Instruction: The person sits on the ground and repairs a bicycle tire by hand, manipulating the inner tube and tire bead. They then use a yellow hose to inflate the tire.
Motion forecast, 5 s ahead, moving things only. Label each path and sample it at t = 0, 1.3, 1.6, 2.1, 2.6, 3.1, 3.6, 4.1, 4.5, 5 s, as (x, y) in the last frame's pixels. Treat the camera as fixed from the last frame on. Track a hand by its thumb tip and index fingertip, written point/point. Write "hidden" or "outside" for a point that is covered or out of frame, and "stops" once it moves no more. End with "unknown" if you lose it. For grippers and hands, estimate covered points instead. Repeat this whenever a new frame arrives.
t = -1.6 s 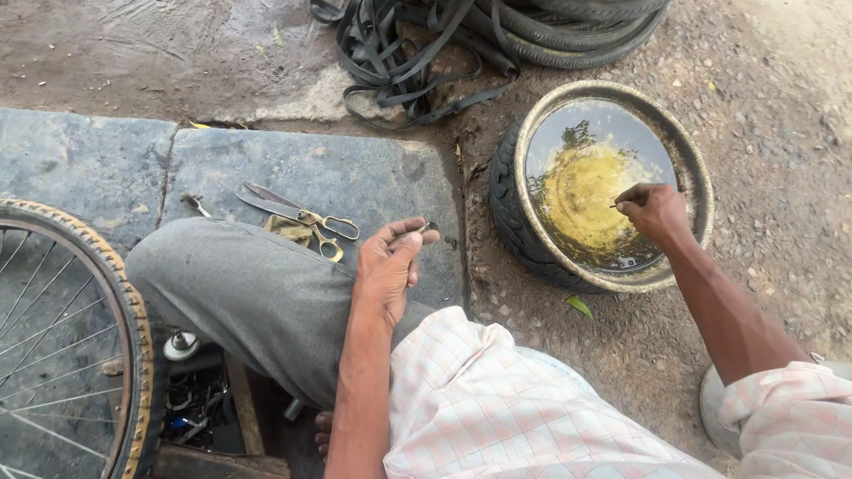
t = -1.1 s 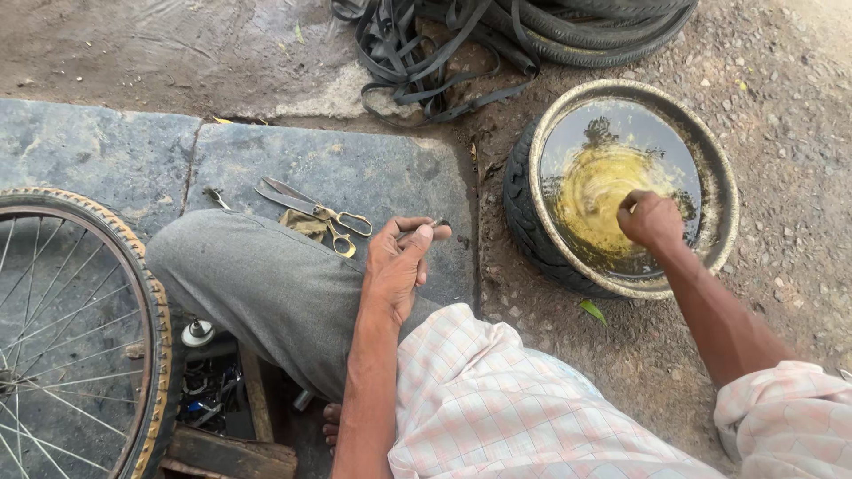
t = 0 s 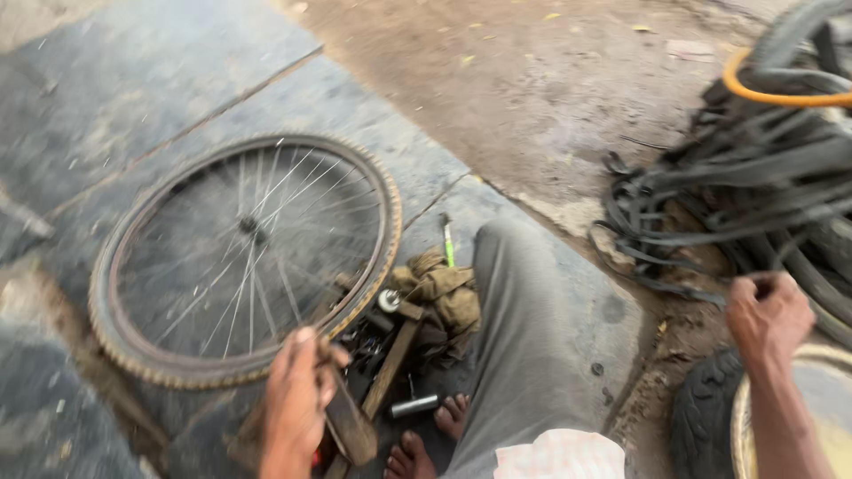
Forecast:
left hand: (311, 335)/(324, 344) (320, 327)/(330, 333) (322, 328)/(330, 335) (331, 327)/(336, 331) (335, 329)/(330, 329) (333, 330)/(328, 330) (329, 333)/(322, 331) (327, 333)/(321, 332) (337, 332)/(329, 329) (327, 328)/(344, 350)
right hand: (751, 280)/(753, 285) (364, 307)/(341, 300) (366, 305)/(343, 301) (365, 308)/(339, 305) (372, 301)/(343, 301) (368, 304)/(342, 306) (368, 312)/(340, 312) (364, 315)/(340, 317) (357, 308)/(353, 315) (355, 331)/(358, 329)

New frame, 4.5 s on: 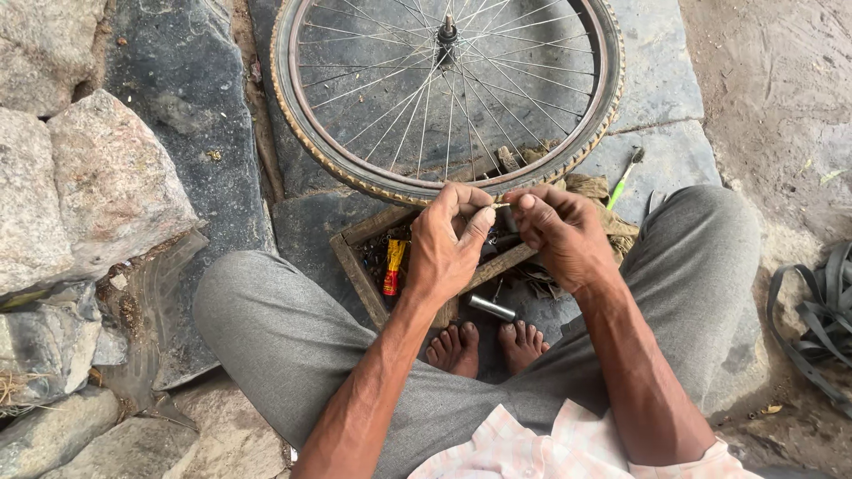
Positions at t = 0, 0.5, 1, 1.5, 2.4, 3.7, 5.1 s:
small metal valve pin: (499, 205) (492, 215) (494, 215) (511, 219) (513, 219) (516, 221) (504, 208)
left hand: (493, 210)/(485, 201) (486, 199)/(480, 228) (489, 203)/(474, 225) (506, 217)/(492, 227) (510, 220)/(499, 228) (513, 223)/(503, 224) (494, 214)/(492, 205)
right hand: (523, 198)/(510, 201) (504, 218)/(505, 216) (510, 222)/(509, 211) (524, 221)/(519, 214) (530, 224)/(523, 217) (534, 223)/(529, 219) (715, 235)/(721, 228)

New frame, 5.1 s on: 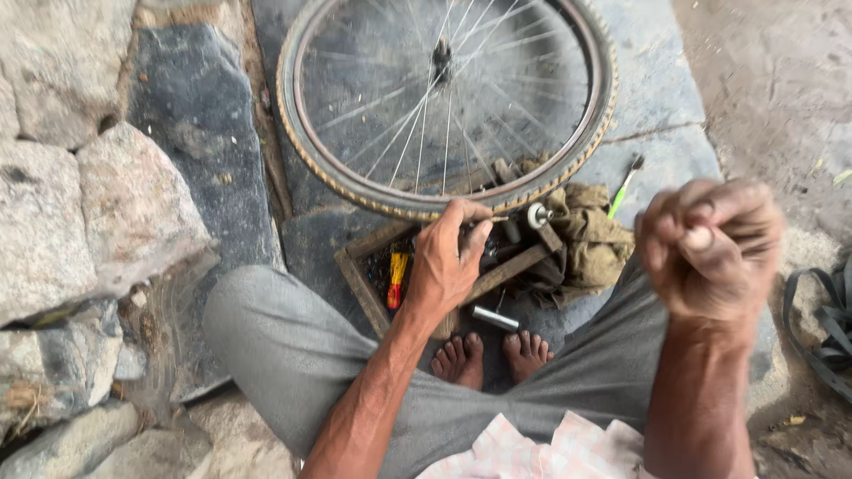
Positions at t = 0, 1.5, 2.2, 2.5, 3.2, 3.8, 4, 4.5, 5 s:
small metal valve pin: (497, 220) (499, 218) (497, 220) (496, 223) (497, 220) (500, 224) (506, 230) (520, 222) (509, 224)
left hand: (488, 226)/(485, 217) (490, 223)/(483, 215) (491, 223)/(486, 220) (492, 227)/(484, 227) (493, 223)/(487, 223) (496, 229)/(489, 226) (503, 233)/(495, 228) (511, 225)/(508, 220) (509, 231)/(504, 217)
right hand: (696, 240)/(701, 234) (518, 220)/(513, 212) (513, 223)/(508, 217) (509, 226)/(503, 219) (540, 201)/(533, 187) (515, 221)/(512, 210) (516, 222)/(513, 215) (546, 202)/(537, 207) (528, 220)/(524, 212)

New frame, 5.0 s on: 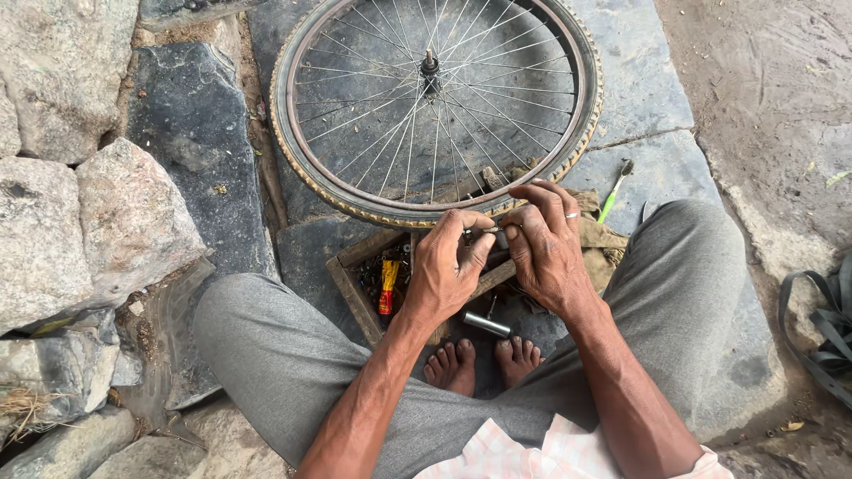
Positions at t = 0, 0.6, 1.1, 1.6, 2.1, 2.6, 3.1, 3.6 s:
small metal valve pin: (491, 230) (493, 242) (492, 232) (490, 232) (493, 225) (490, 225) (511, 209) (527, 195)
left hand: (491, 238)/(486, 224) (489, 248)/(481, 245) (484, 239)/(478, 227) (486, 242)/(481, 228) (486, 230)/(484, 220) (476, 233)/(475, 222) (516, 250)/(498, 209) (339, 172)/(333, 205)
right hand: (509, 226)/(506, 219) (502, 242)/(500, 234) (531, 214)/(526, 211) (505, 225)/(502, 218) (499, 229)/(484, 218) (503, 225)/(484, 220) (486, 250)/(481, 241) (528, 197)/(543, 197)

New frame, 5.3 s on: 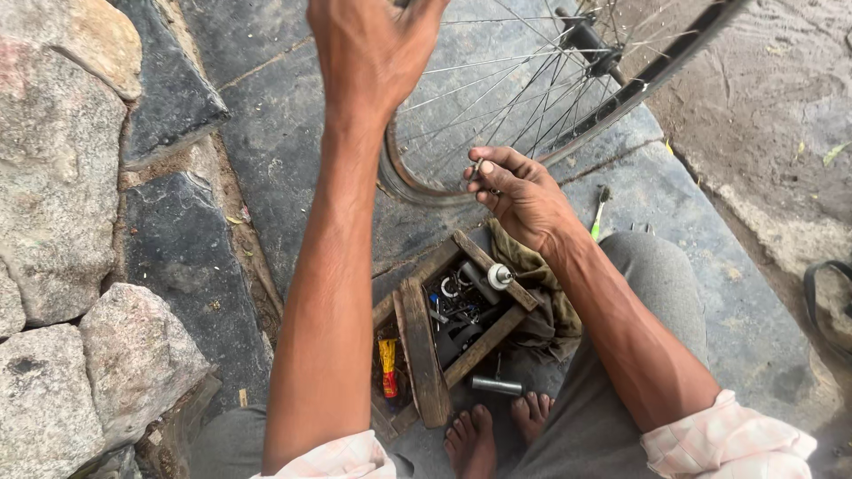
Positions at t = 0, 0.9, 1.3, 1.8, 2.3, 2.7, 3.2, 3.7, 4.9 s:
bicycle wheel with knobby tire: hidden (524, 103) (517, 106) (514, 111) (518, 115) (508, 121) (508, 123) (522, 89) (558, 41)
small metal valve pin: (477, 168) (422, 187) (419, 189) (410, 207) (412, 215) hidden hidden hidden hidden
right hand: (484, 166)/(476, 155) (431, 178)/(428, 175) (429, 183)/(426, 178) (417, 198)/(416, 196) (411, 199)/(415, 199) (450, 205)/(455, 204) (442, 196)/(439, 185) (420, 205)/(418, 204) (403, 208)/(410, 202)

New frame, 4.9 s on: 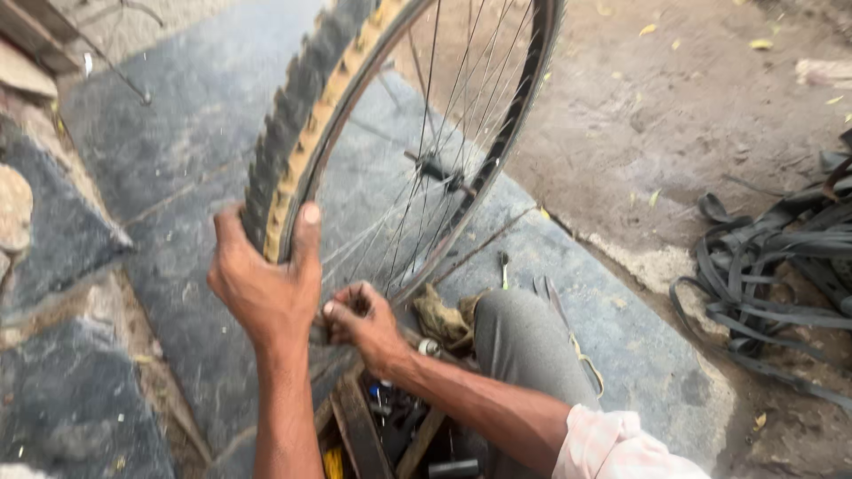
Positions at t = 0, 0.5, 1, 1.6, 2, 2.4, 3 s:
bicycle wheel with knobby tire: (419, 153) (405, 193) (409, 185) (425, 170) (430, 172) (428, 175) (410, 188)
left hand: (314, 204)/(269, 210) (329, 204)/(276, 190) (331, 202)/(280, 195) (346, 200)/(293, 192) (347, 199)/(298, 192) (345, 203)/(293, 196) (335, 217)/(282, 195)
right hand: (324, 305)/(331, 298) (341, 293)/(341, 299) (339, 294)/(338, 298) (329, 296)/(325, 289) (329, 296)/(329, 290) (326, 297)/(327, 299) (335, 302)/(324, 297)

